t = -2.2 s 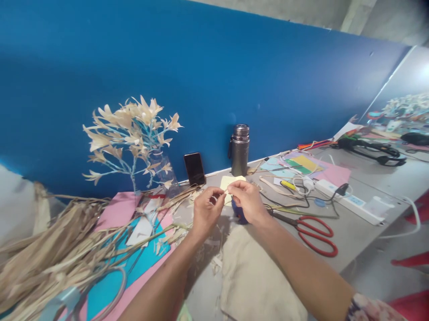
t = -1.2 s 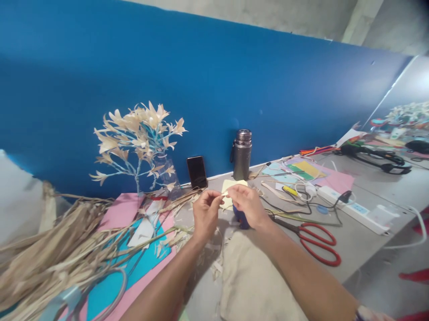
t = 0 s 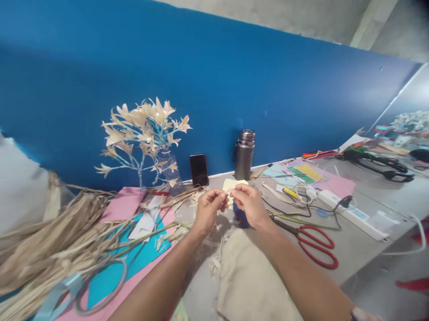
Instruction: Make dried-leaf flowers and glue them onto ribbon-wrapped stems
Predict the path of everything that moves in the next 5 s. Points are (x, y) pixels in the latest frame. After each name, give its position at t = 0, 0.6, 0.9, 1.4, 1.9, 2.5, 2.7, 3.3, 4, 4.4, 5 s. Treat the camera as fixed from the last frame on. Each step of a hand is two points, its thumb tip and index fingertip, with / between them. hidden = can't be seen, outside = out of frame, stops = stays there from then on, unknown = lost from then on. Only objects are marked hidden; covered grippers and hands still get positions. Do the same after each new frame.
dried-leaf flower on short stem: (228, 193) (229, 196) (230, 192) (229, 193) (228, 194) (233, 194) (231, 195) (230, 165) (144, 93) (135, 113) (123, 138)
left hand: (226, 193)/(225, 199) (231, 196)/(229, 202) (228, 194)/(226, 200) (228, 195)/(226, 202) (226, 196)/(228, 200) (231, 199)/(229, 201) (232, 199)/(229, 201) (233, 176)/(226, 175) (160, 105)/(166, 107) outside/(74, 31) (114, 156)/(134, 158)
right hand: (231, 191)/(233, 196) (232, 195)/(232, 196) (240, 180)/(234, 190) (236, 185)/(231, 195) (230, 192)/(230, 194) (242, 181)/(236, 185) (242, 184)/(232, 191) (231, 191)/(230, 199) outside outside (190, 268)/(185, 269)

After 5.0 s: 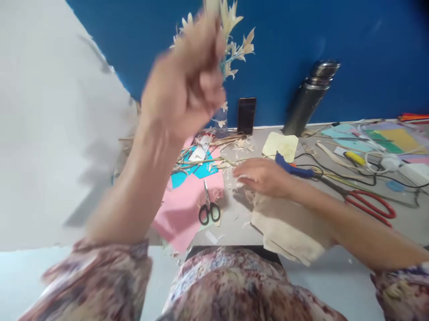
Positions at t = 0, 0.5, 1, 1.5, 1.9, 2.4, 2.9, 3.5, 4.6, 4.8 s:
dried-leaf flower on short stem: (212, 9) (192, 195) (191, 172) (208, 161) (229, 149) (245, 161) (250, 163) (250, 160) (272, 147) (271, 148)
small dried-leaf petal: hidden hidden hidden (251, 137) (247, 156) (249, 168) (250, 169) (246, 161) (272, 147) (271, 148)
blue hot glue gun: (292, 169) (292, 169) (292, 169) (292, 169) (292, 169) (292, 169) (292, 169) (292, 169) (285, 164) (293, 158)
left hand: (195, 48)/(221, 40) (191, 197)/(189, 200) (191, 174)/(188, 181) (208, 162)/(205, 173) (231, 154)/(227, 159) (247, 165)/(240, 170) (245, 165)/(243, 169) (249, 165)/(251, 166) (276, 144)/(267, 145) (274, 147)/(266, 148)
right hand: (238, 178)/(233, 179) (248, 176)/(254, 184) (263, 143)/(259, 144) (253, 136)/(254, 139) (253, 155)/(250, 154) (262, 171)/(252, 171) (253, 167)/(253, 172) (251, 165)/(249, 172) (294, 170)/(289, 166) (300, 163)/(293, 157)

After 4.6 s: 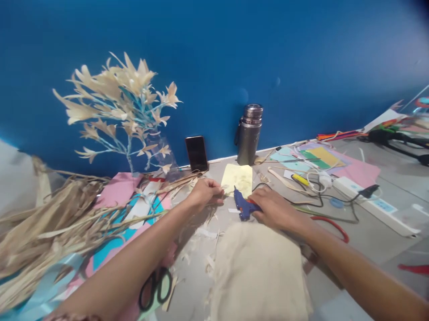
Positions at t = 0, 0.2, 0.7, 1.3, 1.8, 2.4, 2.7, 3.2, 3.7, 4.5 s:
dried-leaf flower on short stem: (227, 192) (227, 192) (228, 187) (232, 189) (233, 189) (232, 190) (232, 189) (229, 184) (240, 168) (244, 171)
small dried-leaf petal: (227, 192) (227, 192) (228, 187) (232, 190) (233, 189) (232, 190) (232, 189) (228, 189) (244, 177) (245, 175)
blue hot glue gun: (245, 206) (251, 200) (268, 179) (266, 186) (267, 186) (267, 185) (267, 185) (253, 196) (248, 218) (248, 218)
left hand: (230, 189)/(222, 191) (230, 190)/(222, 192) (223, 189)/(225, 193) (228, 190)/(229, 195) (231, 191)/(231, 196) (231, 192)/(230, 197) (231, 192)/(230, 196) (227, 186)/(226, 190) (241, 171)/(236, 174) (248, 181)/(243, 181)
right hand: (256, 212)/(251, 207) (259, 205)/(251, 198) (275, 183)/(261, 191) (274, 192)/(260, 199) (275, 192)/(262, 199) (273, 192)/(264, 201) (273, 192)/(264, 201) (253, 205)/(251, 200) (247, 179)/(245, 179) (243, 173)/(242, 170)

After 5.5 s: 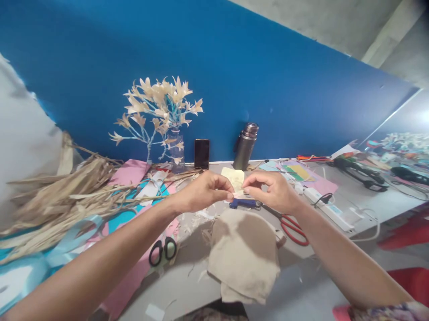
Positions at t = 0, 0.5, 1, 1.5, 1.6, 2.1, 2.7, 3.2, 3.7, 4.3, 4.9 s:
dried-leaf flower on short stem: (238, 193) (238, 200) (238, 202) (237, 203) (237, 203) (237, 200) (236, 202) (234, 198) (234, 199) (225, 184) (220, 182)
small dried-leaf petal: (239, 194) (239, 200) (239, 202) (238, 203) (238, 203) (237, 199) (235, 198) (234, 198) (234, 198) (226, 185) (221, 182)
left hand: (234, 198)/(234, 201) (234, 204)/(232, 205) (235, 207)/(233, 207) (233, 207)/(232, 207) (232, 206)/(232, 207) (229, 203)/(231, 205) (231, 203)/(231, 203) (229, 198)/(230, 199) (231, 200)/(229, 201) (223, 191)/(219, 190) (218, 186)/(215, 186)
right hand: (247, 189)/(244, 192) (245, 194)/(241, 199) (245, 197)/(240, 201) (244, 197)/(240, 202) (244, 193)/(242, 197) (241, 193)/(239, 195) (238, 193)/(239, 196) (238, 193)/(240, 195) (238, 193)/(239, 195) (244, 186)/(242, 187) (222, 181)/(221, 181)

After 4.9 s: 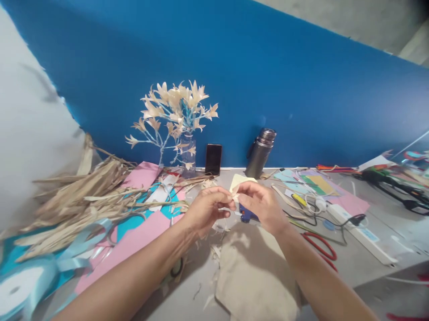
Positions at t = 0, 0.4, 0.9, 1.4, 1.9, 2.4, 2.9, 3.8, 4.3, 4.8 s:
dried-leaf flower on short stem: (235, 195) (237, 200) (238, 200) (238, 202) (238, 202) (237, 201) (241, 197) (246, 199) (246, 200) (244, 203)
small dried-leaf petal: (236, 195) (238, 200) (238, 200) (238, 202) (239, 202) (238, 201) (242, 197) (247, 199) (247, 199) (244, 203)
left hand: (232, 200)/(230, 200) (238, 202)/(236, 204) (239, 204)/(236, 204) (238, 208)/(235, 208) (237, 204)/(235, 209) (236, 203)/(236, 209) (236, 198)/(236, 205) (242, 206)/(243, 212) (240, 202)/(241, 210) (235, 209)/(239, 214)
right hand: (238, 196)/(236, 194) (239, 193)/(238, 199) (240, 193)/(240, 199) (238, 193)/(241, 200) (239, 193)/(240, 201) (240, 193)/(239, 200) (237, 199)/(238, 200) (242, 203)/(242, 203) (242, 205)/(242, 201) (242, 208)/(239, 203)

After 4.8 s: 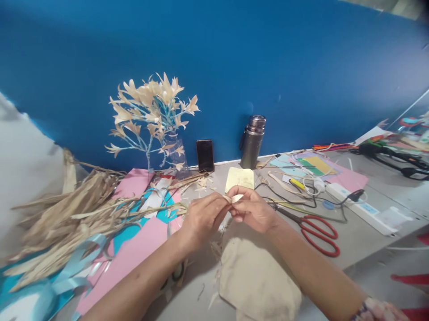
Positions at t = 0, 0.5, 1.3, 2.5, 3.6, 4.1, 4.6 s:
dried-leaf flower on short stem: (235, 200) (230, 199) (226, 198) (164, 153) (175, 162) (198, 173) (202, 177)
small dried-leaf petal: (236, 199) (231, 199) (227, 198) (168, 153) (176, 161) (199, 173) (203, 178)
small dried-leaf petal: hidden hidden hidden hidden (204, 178) (212, 186) (210, 187)
left hand: (227, 207)/(232, 211) (225, 200)/(227, 208) (222, 199)/(224, 203) (177, 166)/(168, 170) (184, 168)/(179, 173) (206, 180)/(202, 183) (209, 183)/(204, 186)
right hand: (233, 206)/(231, 200) (228, 205)/(226, 200) (226, 201)/(224, 197) (231, 192)/(232, 197) (204, 177)/(210, 180) (214, 182)/(217, 187) (219, 183)/(217, 188)

